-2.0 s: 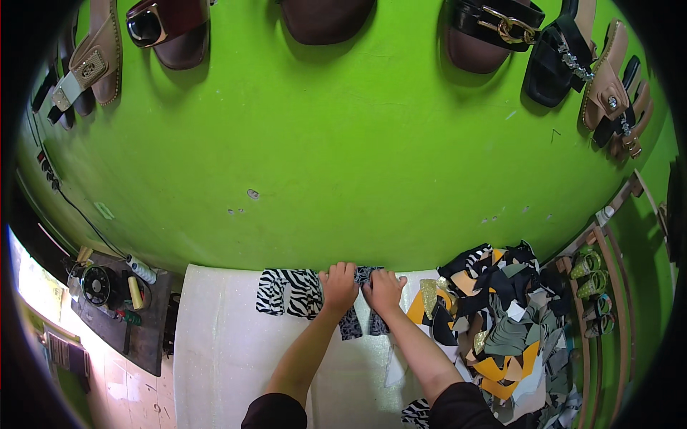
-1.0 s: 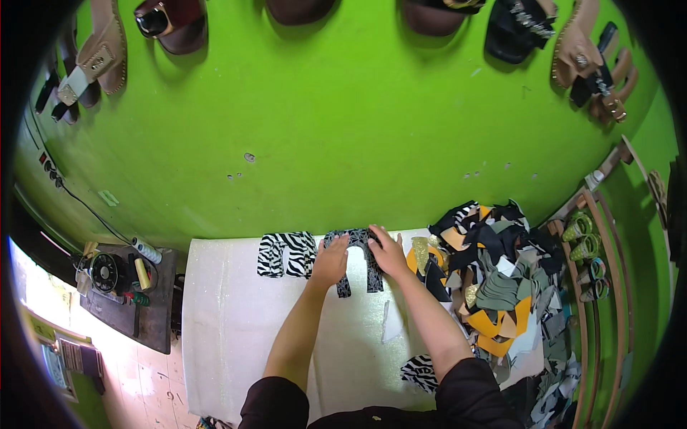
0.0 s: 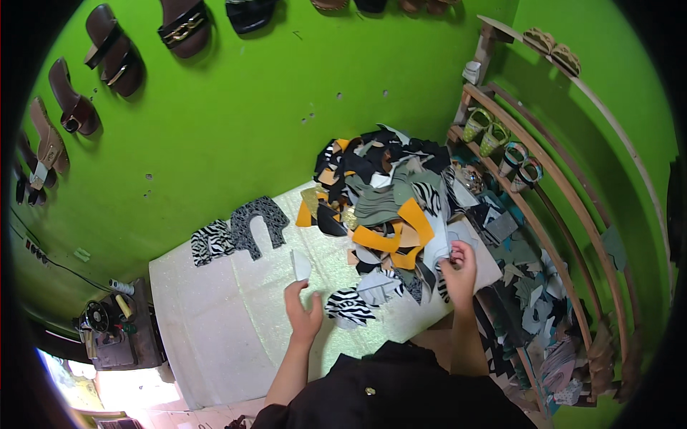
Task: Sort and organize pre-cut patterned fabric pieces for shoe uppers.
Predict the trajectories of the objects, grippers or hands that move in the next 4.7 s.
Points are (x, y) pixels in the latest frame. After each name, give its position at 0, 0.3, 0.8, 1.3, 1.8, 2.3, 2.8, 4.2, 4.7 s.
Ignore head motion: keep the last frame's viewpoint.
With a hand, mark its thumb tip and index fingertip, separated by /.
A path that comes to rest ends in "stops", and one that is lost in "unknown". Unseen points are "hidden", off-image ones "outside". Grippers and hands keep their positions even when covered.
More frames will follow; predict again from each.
bunch of green, yellow and beige fabric pieces: (381, 207) (381, 207) (388, 208) (389, 206) (388, 206) (387, 206) (407, 170) (399, 179) (429, 171)
left hand: (314, 294)/(307, 283) (386, 280)/(381, 263) (410, 278)/(408, 251) (383, 247)/(399, 231) (418, 267)/(417, 262) (412, 275)/(412, 265) (363, 216)/(344, 199) (399, 231)/(392, 212) (397, 254)/(392, 237)
right hand: (440, 261)/(451, 245) (416, 288)/(432, 256) (421, 288)/(428, 260) (423, 255)/(412, 242) (430, 227)/(443, 215) (399, 226)/(402, 189) (427, 158)/(425, 165) (409, 190)/(413, 171) (436, 177)/(446, 163)

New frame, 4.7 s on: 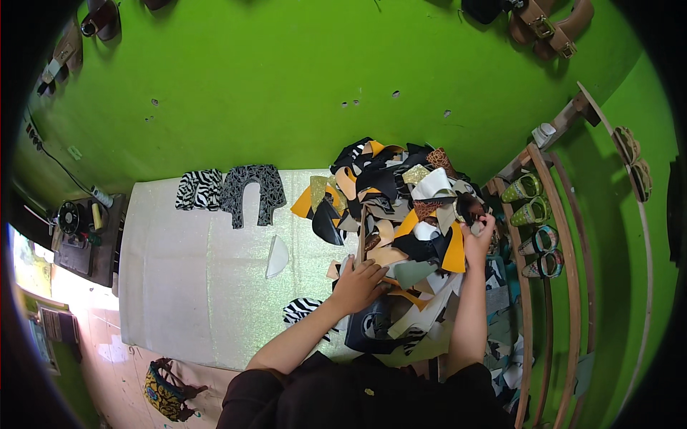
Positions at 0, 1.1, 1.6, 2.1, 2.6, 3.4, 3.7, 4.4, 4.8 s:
gray patterned U-shaped fabric piece: hidden hidden (378, 218) (378, 221) (384, 231) (398, 254) (393, 279) (321, 293) (282, 310)
black U-shaped fabric piece: hidden hidden hidden hidden hidden (428, 249) (393, 250) (449, 221) (451, 223)
bunch of green, yellow and beige fabric pieces: (456, 217) (457, 217) (453, 219) (452, 223) (451, 223) (468, 248) (468, 248) hidden hidden
left hand: (383, 287)/(386, 267) (374, 237)/(380, 231) (354, 271)/(356, 266) (370, 212)/(374, 189) (339, 227)/(341, 225) (368, 257)/(372, 227) (362, 281)/(359, 270) (285, 300)/(285, 295) (269, 322)/(264, 312)
right hand: (460, 225)/(477, 215) (455, 229)/(472, 222) (454, 228)/(469, 216) (451, 231)/(465, 218) (449, 230)/(464, 216) (448, 248)/(422, 237) (427, 273)/(414, 259) (438, 263)/(461, 243) (299, 315)/(301, 306)

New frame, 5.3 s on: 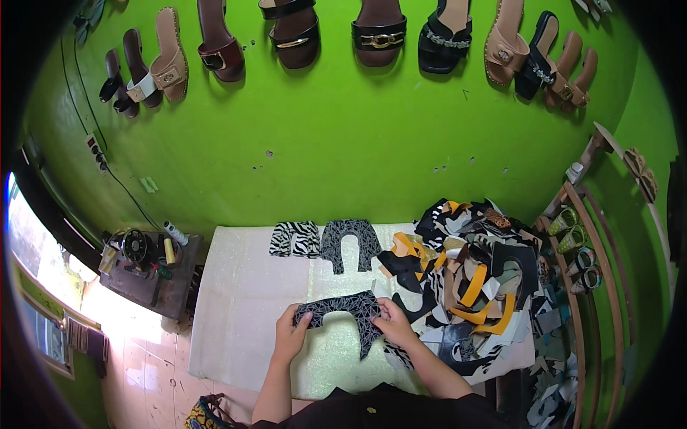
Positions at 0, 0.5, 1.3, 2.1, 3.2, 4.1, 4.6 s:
gray patterned U-shaped fabric piece: (341, 304) (337, 256) (352, 230) stops
white half-moon fabric piece: (375, 299) (375, 299) (375, 299) (375, 299) (365, 309) (437, 329) (437, 329)
left hand: (311, 315)/(309, 310) (321, 273)/(300, 249) (345, 246)/(329, 230) (341, 252)/(335, 232) (310, 341)/(310, 334) (397, 356)/(397, 334) (397, 357)/(393, 346)
right hand: (369, 316)/(369, 307) (361, 276)/(365, 273) (374, 245)/(381, 238) (380, 260)/(384, 249) (374, 311)/(373, 305) (434, 347)/(447, 333) (406, 362)/(418, 346)

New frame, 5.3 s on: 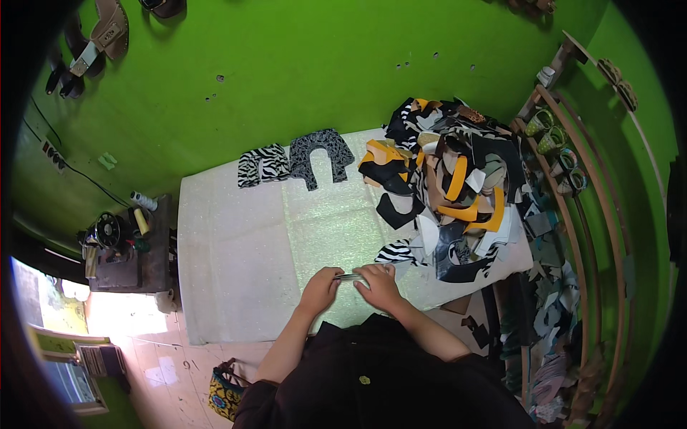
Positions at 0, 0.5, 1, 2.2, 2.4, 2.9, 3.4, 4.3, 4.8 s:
zebra-print fabric piece: (346, 277) (328, 272) stops
zebra-print fabric piece: (350, 277) (335, 272) (338, 271) (368, 290) (361, 276) (373, 294) stops
zebra-print fabric piece: (396, 253) (396, 253) (396, 253) (396, 253) (389, 256) (391, 256) (381, 236) (374, 270) (374, 287)
left hand: (339, 281)/(341, 272) (323, 281)/(321, 271) (331, 281)/(324, 260) (369, 282)/(365, 278) (353, 283)/(352, 273) (370, 296)/(372, 282) (376, 266)/(375, 259) (365, 278)/(366, 249) (372, 291)/(366, 281)
right hand: (356, 281)/(358, 274) (350, 277)/(348, 268) (345, 281)/(347, 258) (378, 291)/(378, 283) (383, 275)/(382, 250) (396, 262)/(398, 246) (388, 236)/(389, 225) (390, 277)/(387, 266) (382, 294)/(383, 281)

